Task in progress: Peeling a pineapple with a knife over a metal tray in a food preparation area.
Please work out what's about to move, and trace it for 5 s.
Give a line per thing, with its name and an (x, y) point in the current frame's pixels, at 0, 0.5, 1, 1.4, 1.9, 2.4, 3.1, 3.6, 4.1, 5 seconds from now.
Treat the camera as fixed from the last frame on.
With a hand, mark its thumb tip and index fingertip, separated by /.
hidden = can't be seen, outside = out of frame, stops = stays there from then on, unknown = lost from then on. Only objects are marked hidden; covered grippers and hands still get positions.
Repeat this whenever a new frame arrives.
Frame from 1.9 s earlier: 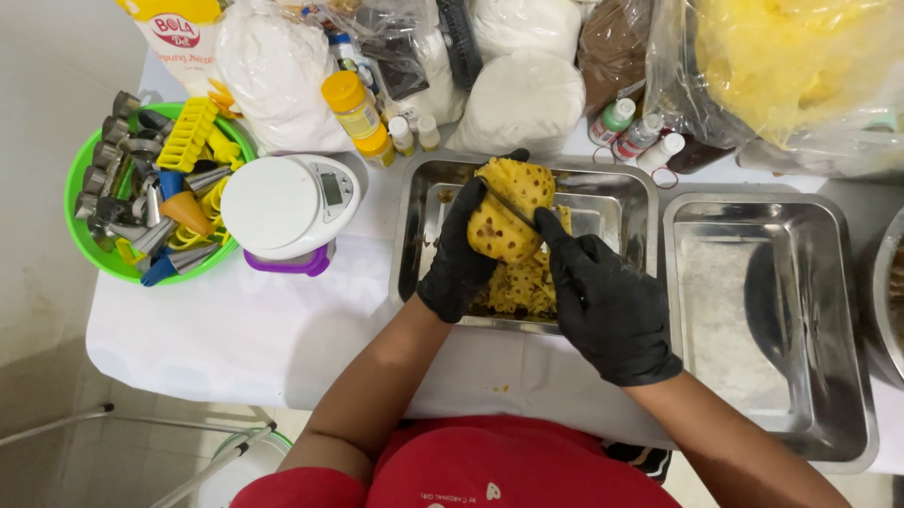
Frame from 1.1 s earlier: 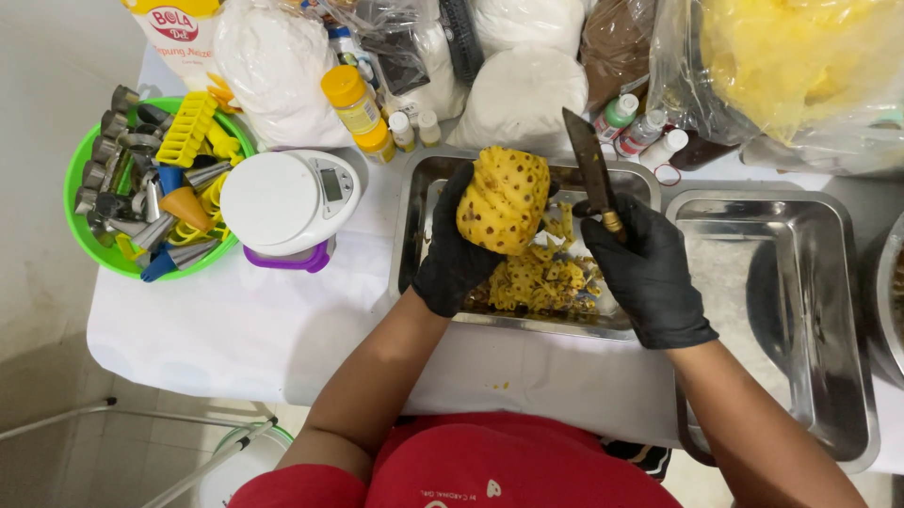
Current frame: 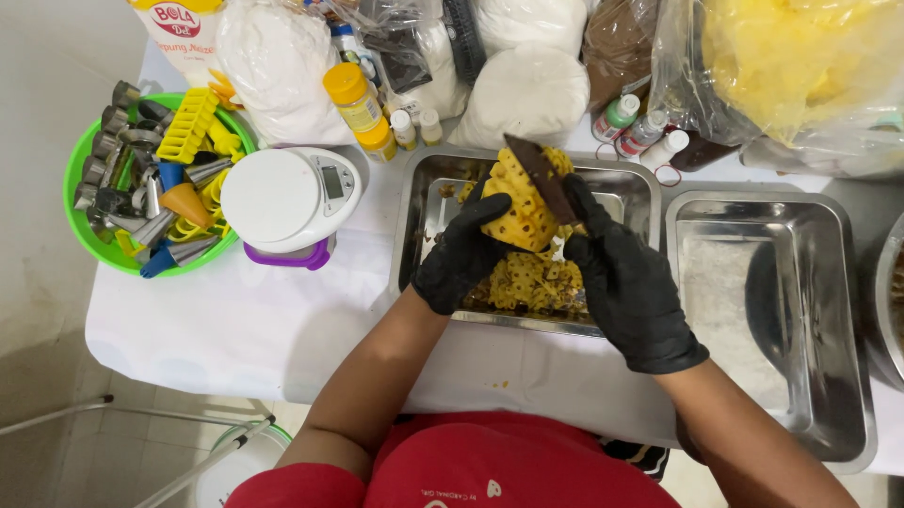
peeled yellow pineapple: (524, 198) (525, 198) (521, 199) (523, 199) (519, 197) (538, 211) (519, 193) stops
dark-bladed knife: (552, 192) (547, 201) (535, 198) (538, 205) (541, 212) (534, 206) (532, 217) (519, 212) stops
left hand: (511, 194)/(521, 162) (520, 196)/(519, 161) (516, 202)/(510, 167) (516, 197)/(520, 166) (507, 196)/(522, 171) (543, 206)/(540, 168) (522, 202)/(499, 160) (527, 210)/(510, 171) (518, 206)/(503, 161) (522, 199)/(506, 161)
right hand: (558, 235)/(578, 202) (561, 243)/(573, 213) (564, 250)/(563, 213) (564, 260)/(565, 221) (572, 270)/(565, 227) (569, 273)/(566, 231) (564, 278)/(571, 237) (556, 271)/(554, 227) stops

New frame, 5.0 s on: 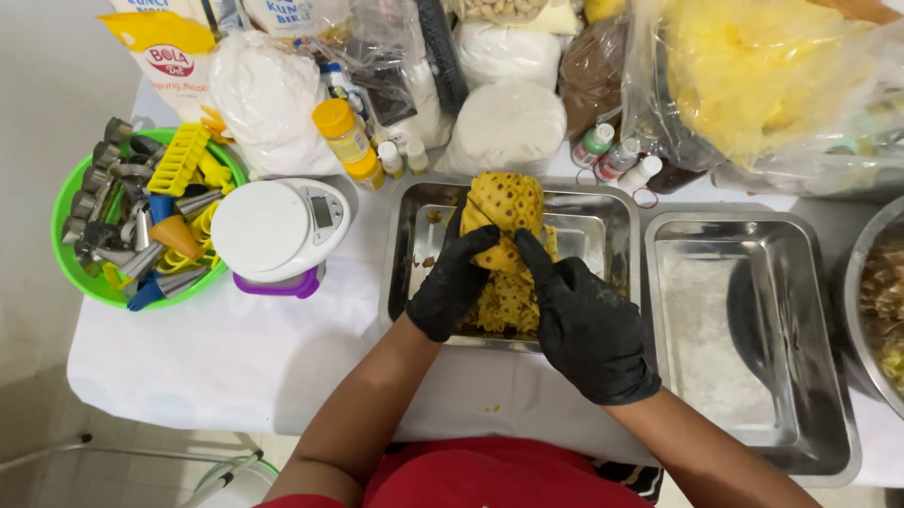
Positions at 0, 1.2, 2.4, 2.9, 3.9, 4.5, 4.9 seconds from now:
peeled yellow pineapple: (503, 220) (503, 229) (515, 237) (517, 236) (504, 221) stops
dark-bladed knife: (507, 236) (533, 227) (516, 231) (518, 230) (514, 228) (512, 227) (551, 227)
left hand: (504, 229)/(489, 193) (498, 228)/(496, 202) (518, 244)/(523, 222) (512, 232)/(514, 203) (510, 224)/(488, 189) (511, 221)/(487, 186) (516, 227)/(490, 188)
right hand: (541, 300)/(530, 256) (553, 275)/(549, 230) (535, 280)/(536, 242) (559, 284)/(556, 248) (549, 292)/(536, 252) (550, 290)/(537, 245) (523, 251)/(551, 212)

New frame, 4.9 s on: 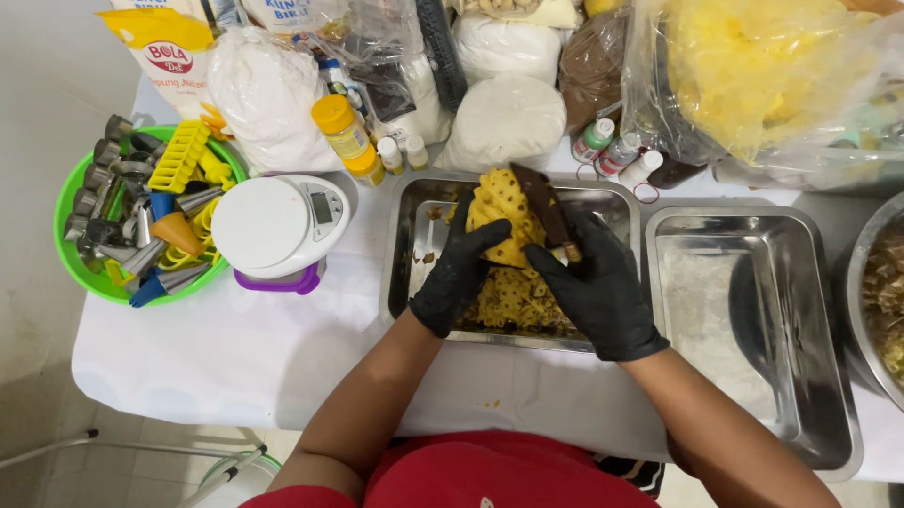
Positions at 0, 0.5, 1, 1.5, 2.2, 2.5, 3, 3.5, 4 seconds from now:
dark-bladed knife: (551, 217) (573, 201) (582, 194) (534, 202) (526, 210) (528, 211) (528, 213) (528, 212) (520, 205)
left hand: (516, 217)/(489, 178) (499, 225)/(488, 185) (484, 223)/(492, 185) (498, 213)/(496, 167) (525, 220)/(485, 168) (531, 221)/(486, 169) (528, 223)/(490, 172) (524, 219)/(494, 176) (552, 245)/(509, 178)
right hand: (522, 241)/(551, 201) (549, 229)/(570, 204) (553, 229)/(572, 205) (536, 241)/(547, 197) (541, 258)/(543, 219) (546, 254)/(544, 216) (547, 263)/(543, 227) (549, 257)/(546, 232) (543, 258)/(541, 222)

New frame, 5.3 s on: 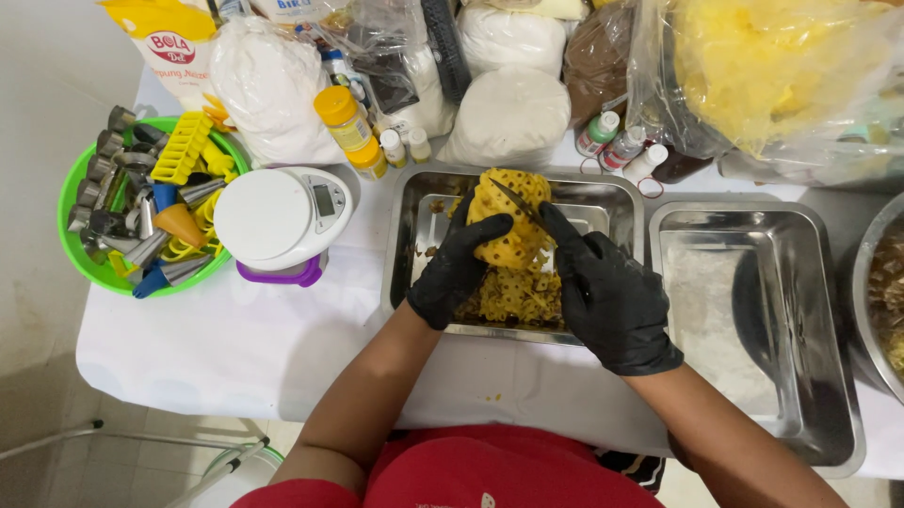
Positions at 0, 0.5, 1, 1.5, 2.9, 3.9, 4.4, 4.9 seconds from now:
left hand: (521, 216)/(506, 174) (524, 219)/(508, 178) (520, 215)/(504, 176) (534, 224)/(498, 175) (529, 223)/(487, 164) (533, 230)/(487, 168) (528, 222)/(489, 162) (514, 217)/(475, 163)
right hand: (561, 273)/(554, 232) (568, 268)/(557, 232) (561, 257)/(551, 221) (543, 258)/(540, 215) (566, 290)/(546, 239) (557, 270)/(540, 229) (554, 271)/(540, 226) (558, 282)/(542, 232)

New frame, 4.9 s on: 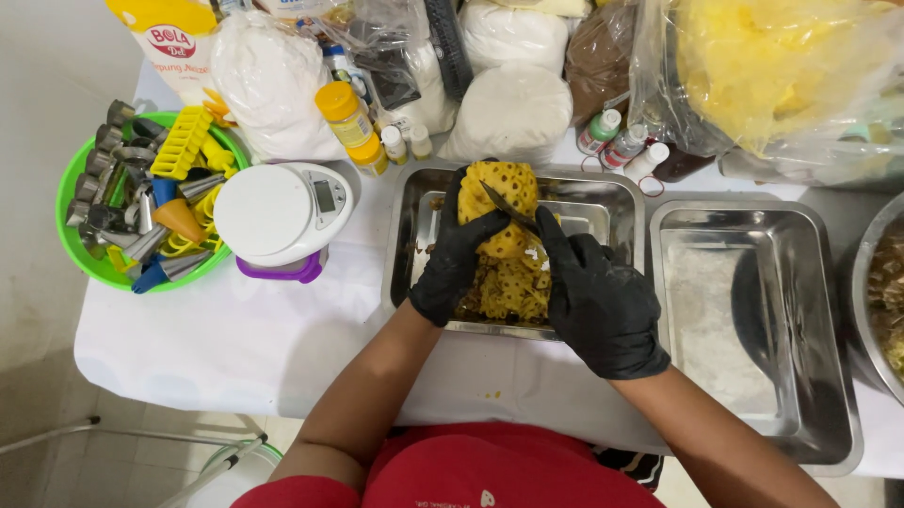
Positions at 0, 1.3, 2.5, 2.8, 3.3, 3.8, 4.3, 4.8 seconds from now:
peeled yellow pineapple: (499, 207) (504, 212) (512, 220) (511, 219) (505, 215) (513, 221) (515, 226) (518, 231)
dark-bladed knife: (518, 216) (520, 213) (547, 216) (544, 215) (542, 219) (532, 205) (536, 209) (539, 215)
left hand: (518, 216)/(478, 161) (517, 209)/(499, 169) (526, 219)/(500, 175) (523, 216)/(497, 175) (517, 213)/(489, 170) (534, 219)/(504, 171) (539, 225)/(502, 169) (551, 237)/(507, 175)
right hand: (560, 281)/(544, 231) (563, 270)/(544, 223) (572, 244)/(573, 220) (569, 249)/(571, 223) (567, 259)/(566, 222) (560, 250)/(560, 212) (559, 252)/(557, 219) (563, 253)/(562, 222)

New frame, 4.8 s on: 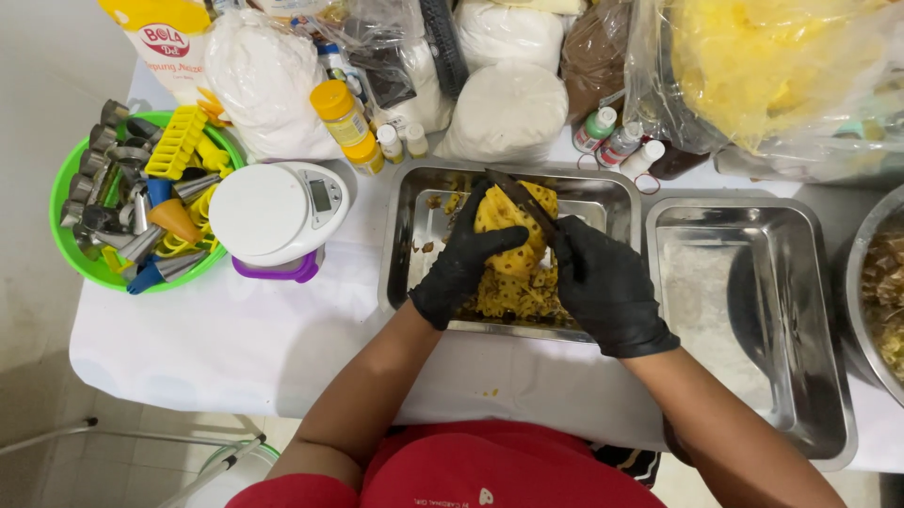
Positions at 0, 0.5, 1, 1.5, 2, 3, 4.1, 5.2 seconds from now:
peeled yellow pineapple: (514, 227) (512, 226) (514, 223) (513, 221) (510, 220) stops
dark-bladed knife: (535, 212) (537, 210) (537, 208) (566, 197) (559, 203) (528, 201) (525, 205) (515, 206)
left hand: (548, 233)/(504, 172) (540, 224)/(505, 169) (525, 214)/(514, 179) (531, 219)/(515, 175) (538, 217)/(516, 171) (533, 213)/(492, 162) (538, 213)/(495, 166) (537, 207)/(484, 167)
right hand: (560, 249)/(559, 219) (553, 230)/(553, 224) (547, 237)/(546, 233) (543, 233)/(561, 205) (549, 223)/(566, 204) (556, 247)/(547, 216) (547, 251)/(541, 223) (545, 256)/(545, 233)

